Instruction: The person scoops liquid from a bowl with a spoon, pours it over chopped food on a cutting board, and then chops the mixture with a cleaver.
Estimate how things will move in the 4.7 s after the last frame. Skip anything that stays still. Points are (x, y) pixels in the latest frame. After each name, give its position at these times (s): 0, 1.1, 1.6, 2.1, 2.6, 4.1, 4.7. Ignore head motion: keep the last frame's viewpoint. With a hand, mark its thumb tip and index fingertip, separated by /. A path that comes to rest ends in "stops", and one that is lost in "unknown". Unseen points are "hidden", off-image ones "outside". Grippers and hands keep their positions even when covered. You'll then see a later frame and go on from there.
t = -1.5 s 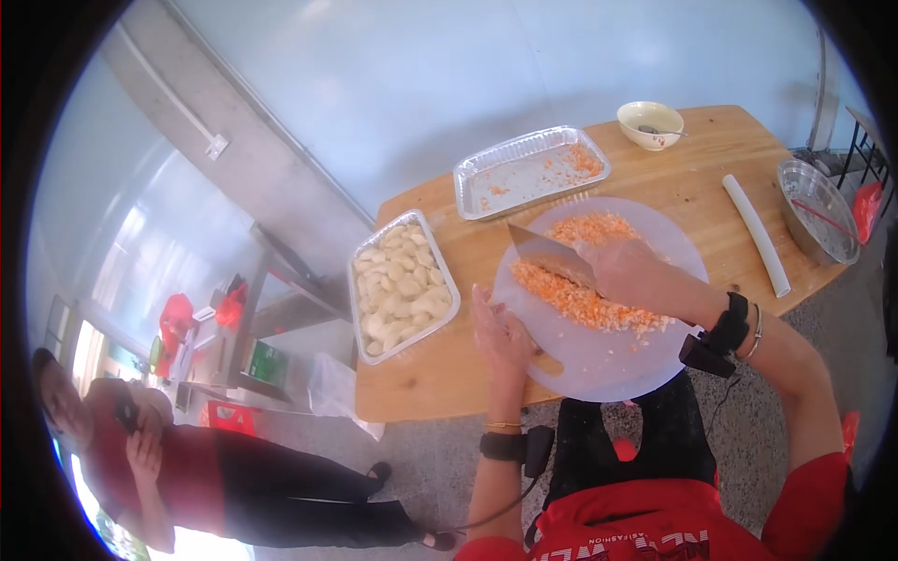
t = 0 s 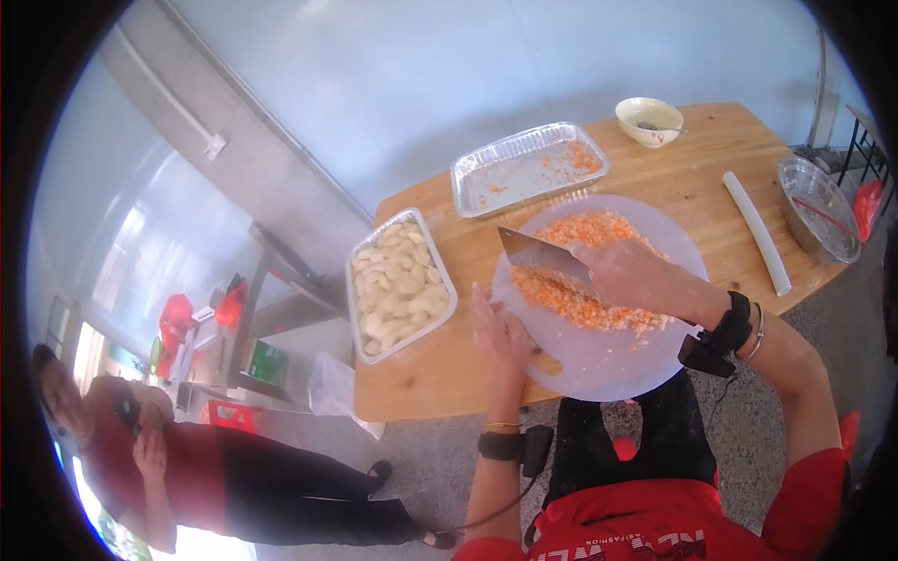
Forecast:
steel cleaver with wooden handle: (558, 259) (577, 278) (578, 274) (584, 290) (605, 277) (614, 289) (620, 262)
left hand: (503, 317)/(475, 284) (492, 346)/(492, 328) (501, 351)/(501, 333) (503, 350)/(502, 333) (502, 347)/(503, 330) (528, 370)/(509, 346) (500, 347)/(487, 316)
right hand: (594, 277)/(588, 263) (618, 302)/(604, 276) (620, 299)/(605, 275) (630, 319)/(615, 288) (656, 303)/(633, 266) (655, 307)/(639, 285) (664, 289)/(647, 256)

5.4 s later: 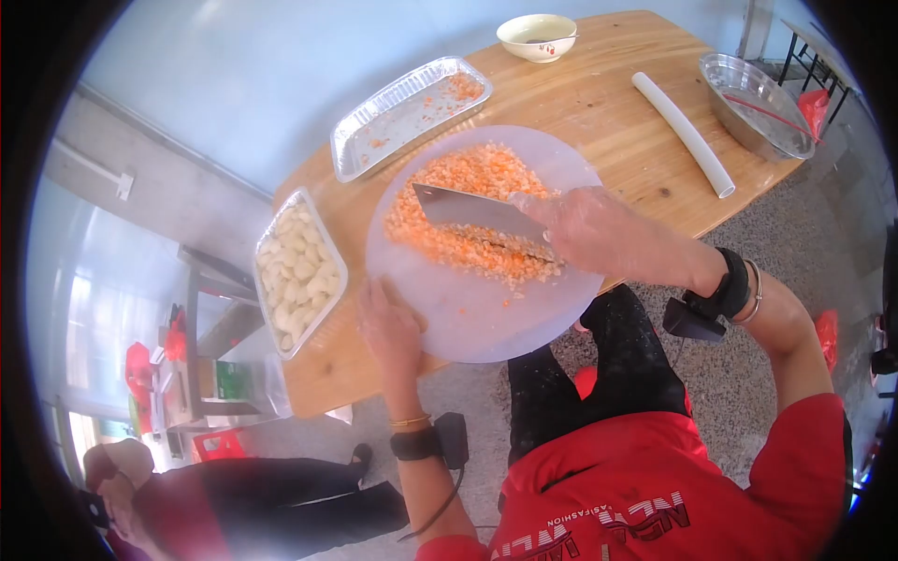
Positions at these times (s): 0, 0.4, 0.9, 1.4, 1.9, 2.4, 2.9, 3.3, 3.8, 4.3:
steel cleaver with wooden handle: (490, 213) (489, 198) (483, 159) (483, 184) (460, 164) (457, 148) (467, 161) (447, 154) (467, 145) (483, 137)
right hand: (563, 237)/(525, 198) (557, 221)/(523, 183) (546, 186)/(521, 161) (533, 199)/(510, 175) (522, 181)/(500, 158) (503, 157)/(477, 136) (502, 160)/(476, 142) (489, 154)/(469, 141) (516, 152)/(501, 139) (525, 143)/(510, 128)

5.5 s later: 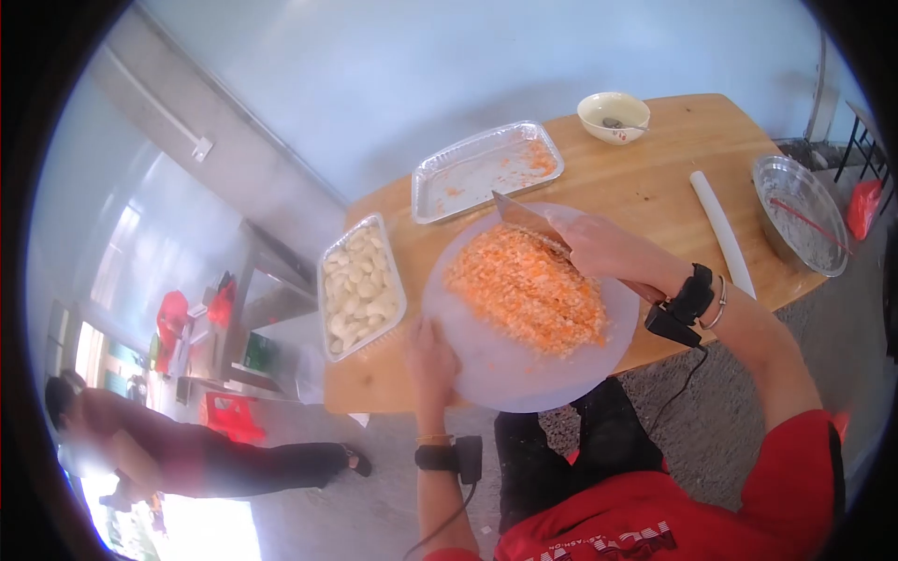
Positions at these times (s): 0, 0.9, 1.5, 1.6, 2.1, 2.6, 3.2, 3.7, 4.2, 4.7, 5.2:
steel cleaver with wooden handle: (540, 227) (549, 212) (552, 227) (548, 227) (558, 207) (559, 212) (543, 230) (535, 214) (534, 228) (518, 226) (521, 234)
right hand: (582, 250)/(556, 222) (580, 221)/(563, 198) (579, 229)/(563, 211) (575, 226)/(560, 209) (584, 212)/(577, 204) (590, 223)/(580, 210) (580, 235)/(561, 208) (571, 230)/(554, 203) (575, 234)/(558, 208) (550, 243)/(535, 218) (557, 243)/(537, 223)

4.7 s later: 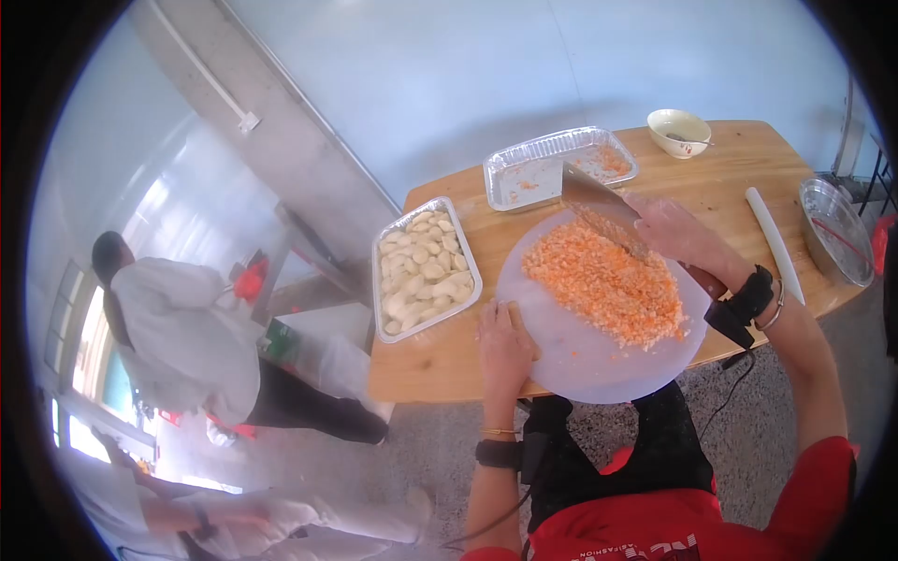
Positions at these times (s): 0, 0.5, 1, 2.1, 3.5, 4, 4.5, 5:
steel cleaver with wooden handle: (613, 212) (608, 223) (605, 213) (604, 229) (604, 246) (607, 240) (605, 240) (601, 261)
right hand: (644, 230)/(628, 207) (643, 234)/(624, 214) (651, 227)/(634, 202) (646, 241)/(632, 217) (649, 269)/(636, 236) (664, 288)/(645, 242) (663, 293)/(641, 262) (650, 306)/(632, 279)

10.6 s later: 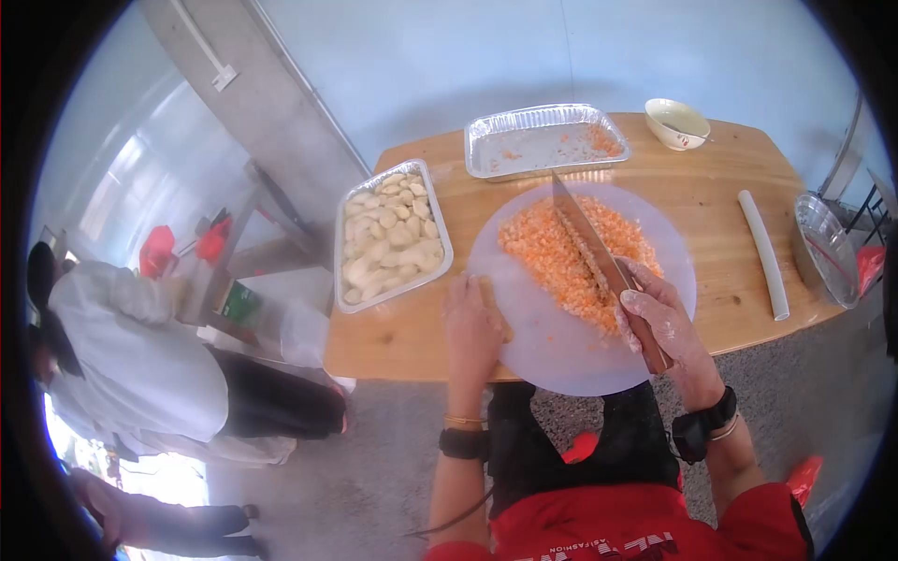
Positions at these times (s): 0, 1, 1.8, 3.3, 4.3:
steel cleaver with wooden handle: (591, 243) (613, 246) (632, 252) (610, 273) (574, 273)
right hand: (627, 296)/(614, 262) (653, 307)/(643, 272) (672, 320)/(661, 287) (657, 349)/(643, 312) (626, 338)/(607, 304)

